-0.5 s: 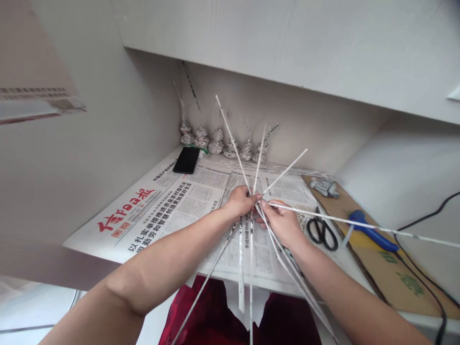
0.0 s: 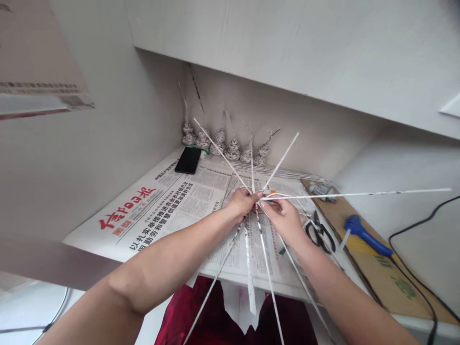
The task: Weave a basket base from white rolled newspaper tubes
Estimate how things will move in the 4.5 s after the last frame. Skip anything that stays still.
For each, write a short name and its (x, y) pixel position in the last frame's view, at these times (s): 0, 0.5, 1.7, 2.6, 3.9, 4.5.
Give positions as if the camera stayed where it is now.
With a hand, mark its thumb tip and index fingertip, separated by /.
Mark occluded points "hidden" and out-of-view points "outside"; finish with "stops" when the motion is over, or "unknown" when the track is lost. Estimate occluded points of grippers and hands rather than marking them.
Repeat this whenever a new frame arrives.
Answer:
star-shaped newspaper tube basket base: (257, 199) (256, 201) (272, 198) (266, 204) (263, 213) (262, 209)
left hand: (266, 193)/(263, 196) (262, 191)/(261, 198) (260, 198)/(263, 193) (272, 202)/(263, 205) (272, 212)/(266, 210) (269, 205)/(263, 211)
right hand: (262, 202)/(263, 197) (261, 199)/(260, 206) (278, 194)/(278, 202) (269, 199)/(268, 207) (265, 205)/(268, 215) (296, 188)/(290, 191)

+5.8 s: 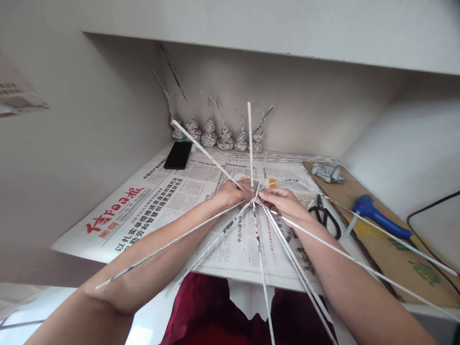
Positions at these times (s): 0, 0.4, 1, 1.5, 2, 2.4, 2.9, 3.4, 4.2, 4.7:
right hand: (257, 194)/(260, 197) (257, 192)/(262, 194) (258, 192)/(266, 193) (261, 191)/(268, 187) (264, 190)/(269, 185) (264, 187)/(267, 188) (318, 157)/(295, 172) (380, 156)/(335, 161) (262, 214)/(267, 216) (285, 207)/(280, 218)

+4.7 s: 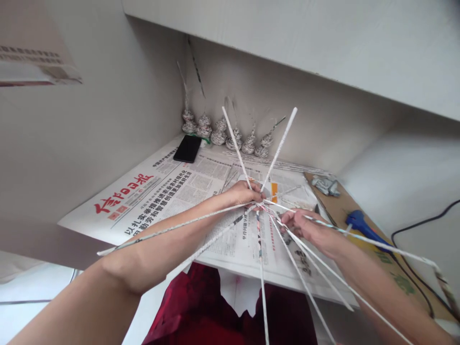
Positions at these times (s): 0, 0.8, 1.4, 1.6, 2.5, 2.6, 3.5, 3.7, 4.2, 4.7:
star-shaped newspaper tube basket base: (260, 204) (261, 207) (263, 212) (263, 214) (265, 216) (265, 216) (266, 217) (267, 218) (267, 213) (266, 214)
left hand: (262, 203)/(264, 198) (265, 208)/(267, 203) (266, 208)/(268, 206) (267, 212)/(269, 208) (273, 217)/(272, 211) (274, 218)/(271, 212) (272, 215)/(270, 206) (274, 216)/(273, 208) (276, 209)/(269, 207) (274, 212)/(271, 205)
right hand: (294, 211)/(285, 221) (297, 218)/(288, 210) (270, 217)/(271, 220) (271, 220)/(275, 222) (276, 227)/(283, 231) (277, 228)/(285, 231) (274, 228)/(279, 226) (271, 217)/(275, 220) (272, 217)/(273, 217) (271, 213)/(274, 215)

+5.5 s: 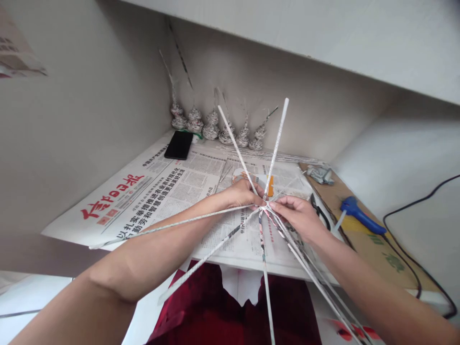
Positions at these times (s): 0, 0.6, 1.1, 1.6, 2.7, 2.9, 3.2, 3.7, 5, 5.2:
right hand: (269, 203)/(272, 207) (267, 209)/(269, 213) (267, 213)/(267, 215) (270, 214)/(268, 216) (269, 210)/(273, 211) (268, 210)/(271, 209) (266, 211)/(268, 212) (268, 210)/(271, 209) (273, 204)/(272, 205) (272, 204)/(271, 204)

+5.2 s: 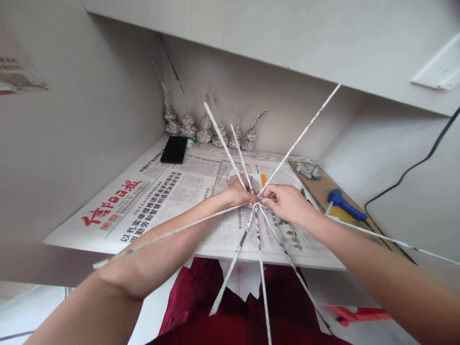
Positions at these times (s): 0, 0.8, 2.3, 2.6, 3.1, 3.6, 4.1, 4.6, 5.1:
star-shaped newspaper tube basket base: (257, 202) (257, 201) (255, 200) (256, 200) (258, 196) (256, 194) (257, 194) (257, 192) (275, 181)
left hand: (263, 202)/(259, 194) (260, 199)/(259, 193) (264, 198)/(260, 190) (264, 196)/(260, 189) (267, 191)/(259, 185) (264, 189)/(259, 184) (268, 189)/(259, 184) (268, 187)/(259, 184) (266, 187)/(270, 180)
right hand: (266, 199)/(265, 200) (266, 204)/(260, 202) (266, 213)/(267, 216) (264, 218)/(263, 224) (261, 216)/(274, 225) (262, 206)/(273, 215) (259, 196)/(262, 197) (258, 192)/(261, 196) (278, 183)/(282, 183)

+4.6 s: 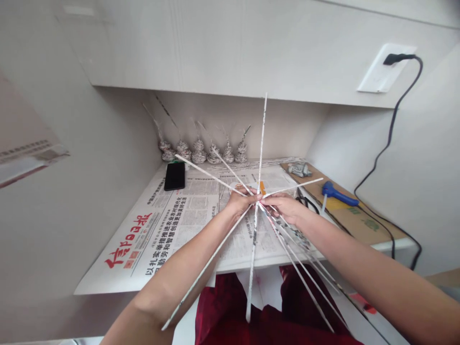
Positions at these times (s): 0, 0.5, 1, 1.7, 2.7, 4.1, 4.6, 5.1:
star-shaped newspaper tube basket base: (259, 201) (272, 189) (265, 195) (258, 201) (260, 206) (259, 208) stops
left hand: (267, 195)/(259, 194) (265, 195)/(267, 188) (265, 194)/(260, 191) (266, 199)/(258, 197) (267, 206)/(262, 202) (270, 205)/(262, 204) stops
right hand: (260, 201)/(262, 204) (274, 189)/(278, 189) (267, 196)/(270, 195) (260, 200)/(264, 199) (265, 202)/(265, 198) (267, 212)/(268, 210) (269, 215)/(276, 214) (272, 218)/(280, 221)

